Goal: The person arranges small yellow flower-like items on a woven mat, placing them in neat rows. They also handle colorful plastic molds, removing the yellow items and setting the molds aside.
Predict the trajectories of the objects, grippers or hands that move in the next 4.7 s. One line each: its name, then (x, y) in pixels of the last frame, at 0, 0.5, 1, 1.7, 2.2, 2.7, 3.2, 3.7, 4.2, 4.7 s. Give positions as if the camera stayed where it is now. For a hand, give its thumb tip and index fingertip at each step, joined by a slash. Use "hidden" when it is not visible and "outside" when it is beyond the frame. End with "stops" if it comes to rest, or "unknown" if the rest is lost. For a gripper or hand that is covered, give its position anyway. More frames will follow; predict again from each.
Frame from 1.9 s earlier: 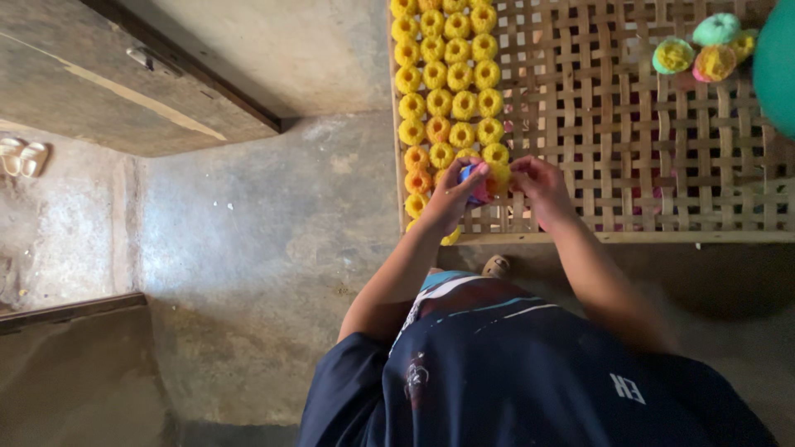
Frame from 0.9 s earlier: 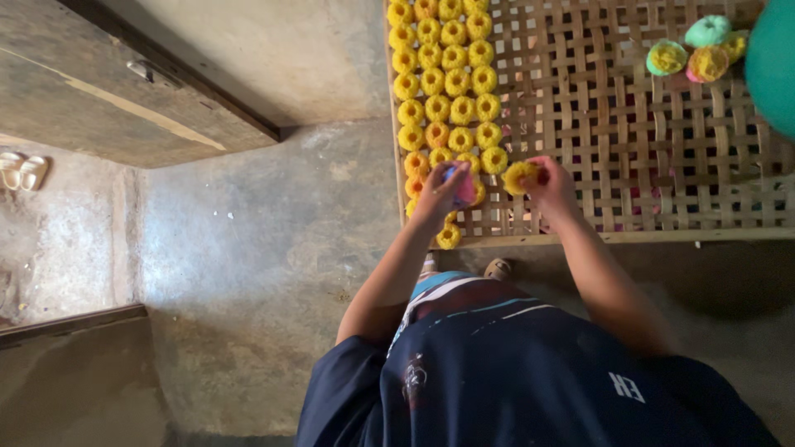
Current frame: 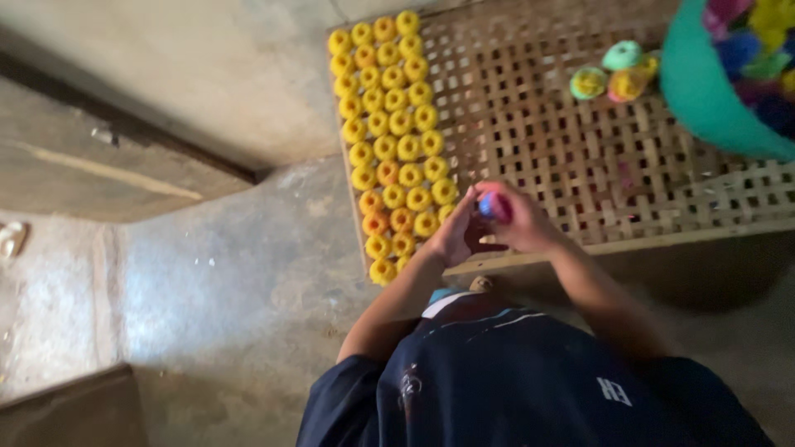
green plastic mold: (622, 55) (595, 40) (540, 72) (472, 151) (419, 211) (412, 240) (403, 241) (434, 235) (437, 237) (428, 225)
yellow flower-shaped cake: hidden hidden hidden (426, 217) (424, 206) (438, 258) (422, 260) stops
green plastic mold: (588, 84) (588, 84) (588, 84) (588, 84) (588, 84) (588, 84) (588, 84) (442, 218) stops
yellow flower-shaped cake: (589, 82) (589, 82) (589, 82) (589, 82) (589, 82) (589, 82) (589, 82) (451, 214) stops
left hand: (469, 195)/(489, 201) (464, 202)/(477, 198) (425, 208)/(435, 200) (431, 180)/(460, 177) (411, 178)/(427, 176) (410, 211)/(417, 209) (390, 213)/(409, 214) (426, 204)/(447, 203) (443, 212)/(451, 203) (462, 224)/(448, 201)
right hand: (486, 218)/(484, 179) (570, 61)/(600, 20) (526, 98)/(536, 58) (450, 229)/(448, 215) (475, 190)/(461, 188) (454, 249)/(462, 233) (506, 176)/(518, 157) (450, 232)/(449, 182) (452, 223)/(453, 210) (473, 217)/(469, 211)

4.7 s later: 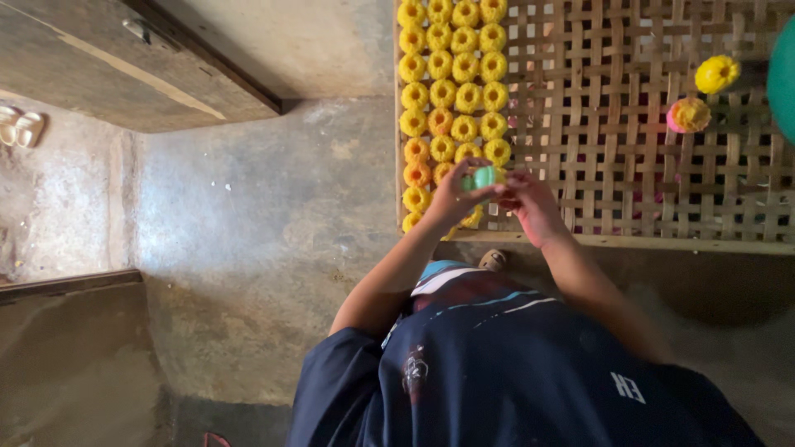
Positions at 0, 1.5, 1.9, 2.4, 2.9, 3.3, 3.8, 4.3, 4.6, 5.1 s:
green plastic mold: (470, 183) (407, 198) (462, 210) (475, 186) (483, 120) (468, 67) (429, 68) (470, 87) (515, 104) (528, 106)
green plastic mold: (484, 178) (410, 182) (466, 204) (481, 174) (490, 96) (475, 40) (433, 34) (483, 49) (536, 76) (545, 80)
yellow flower-shaped cake: (501, 178) (479, 213) stops
pink plastic mold: (684, 118) (629, 119) (474, 198) (490, 156) (505, 56) outside outside outside (570, 22) (580, 15)
yellow flower-shaped cake: (692, 114) (637, 118) (477, 194) (501, 151) (515, 55) outside outside outside stops
yellow plastic mold: (717, 75) (717, 75) (717, 75) (717, 75) (717, 75) (717, 75) (717, 75) (717, 75) (709, 57) (569, 53)
left hand: (503, 188)/(491, 162) (387, 169)/(409, 154) (459, 179)/(479, 165) (482, 158)/(491, 148) (497, 96)/(502, 86) (489, 51)/(483, 47) (454, 55)/(440, 49) (463, 52)/(477, 47) (524, 71)/(531, 68) (534, 67)/(560, 64)
right hand: (511, 184)/(507, 177) (612, 125)/(639, 93) (481, 218)/(478, 167) (509, 160)/(509, 153) (504, 117)/(504, 95) (530, 42)/(517, 42) outside outside (665, 87)/(704, 51) (575, 79)/(591, 38)

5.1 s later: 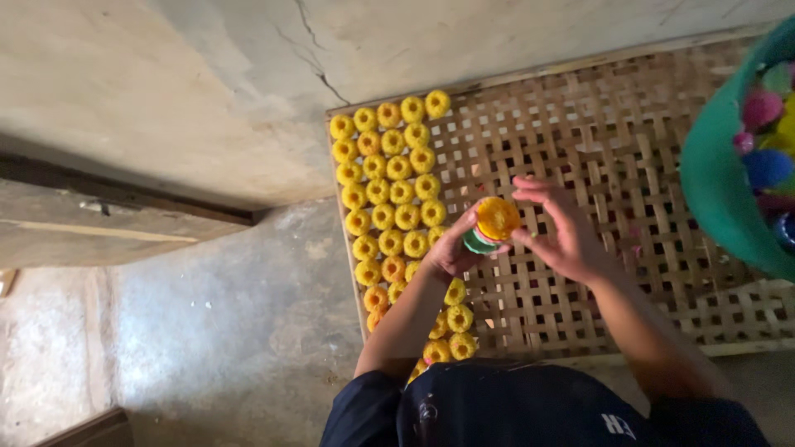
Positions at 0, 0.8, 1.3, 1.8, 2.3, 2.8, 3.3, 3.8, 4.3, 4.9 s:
green plastic mold: (478, 242) (441, 221) (438, 214) (393, 215) (403, 226) hidden hidden hidden hidden hidden
green plastic mold: (483, 236) (450, 217) (448, 209) (399, 211) (408, 220) hidden hidden hidden hidden hidden
pink plastic mold: (488, 230) (458, 214) (456, 206) (404, 206) (414, 213) hidden hidden hidden hidden hidden
yellow plastic mold: (494, 222) (462, 211) (458, 202) (402, 199) (418, 210) hidden hidden hidden hidden hidden
yellow flower-shaped cake: (497, 216) (467, 209) (473, 197) (438, 129) (399, 165) stops
left hand: (474, 215)/(496, 202) (474, 226)/(454, 200) (470, 219)/(446, 189) (427, 213)/(396, 193) (435, 220)/(404, 195) (524, 326)/(496, 288) (369, 389)/(354, 380) (382, 363)/(374, 350) (425, 362)/(401, 341) (568, 276)/(551, 253)
right hand: (507, 231)/(511, 199) (481, 213)/(478, 212) (482, 198)/(483, 189) (437, 124)/(452, 120) (435, 166)/(430, 155) (643, 185)/(619, 184) (457, 344)/(454, 340) (402, 351)/(393, 343) (464, 338)/(467, 307) (678, 318)/(682, 315)

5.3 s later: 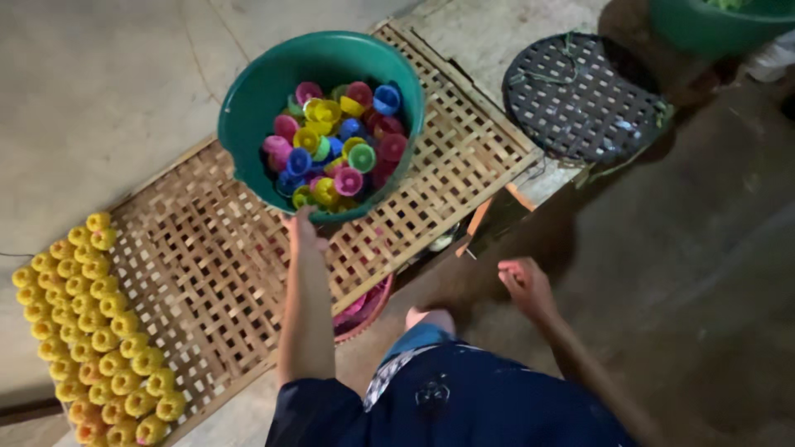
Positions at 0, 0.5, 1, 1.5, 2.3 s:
green basin of colorful molds: (323, 128) (476, 114) (561, 28) (497, 16) hidden
left hand: (310, 207)/(297, 204) (429, 212)/(404, 194) (546, 118)/(516, 123) (534, 93)/(514, 105) (644, 57)/(636, 33)
right hand: (504, 273)/(504, 265) (599, 216)/(599, 202) outside outside outside

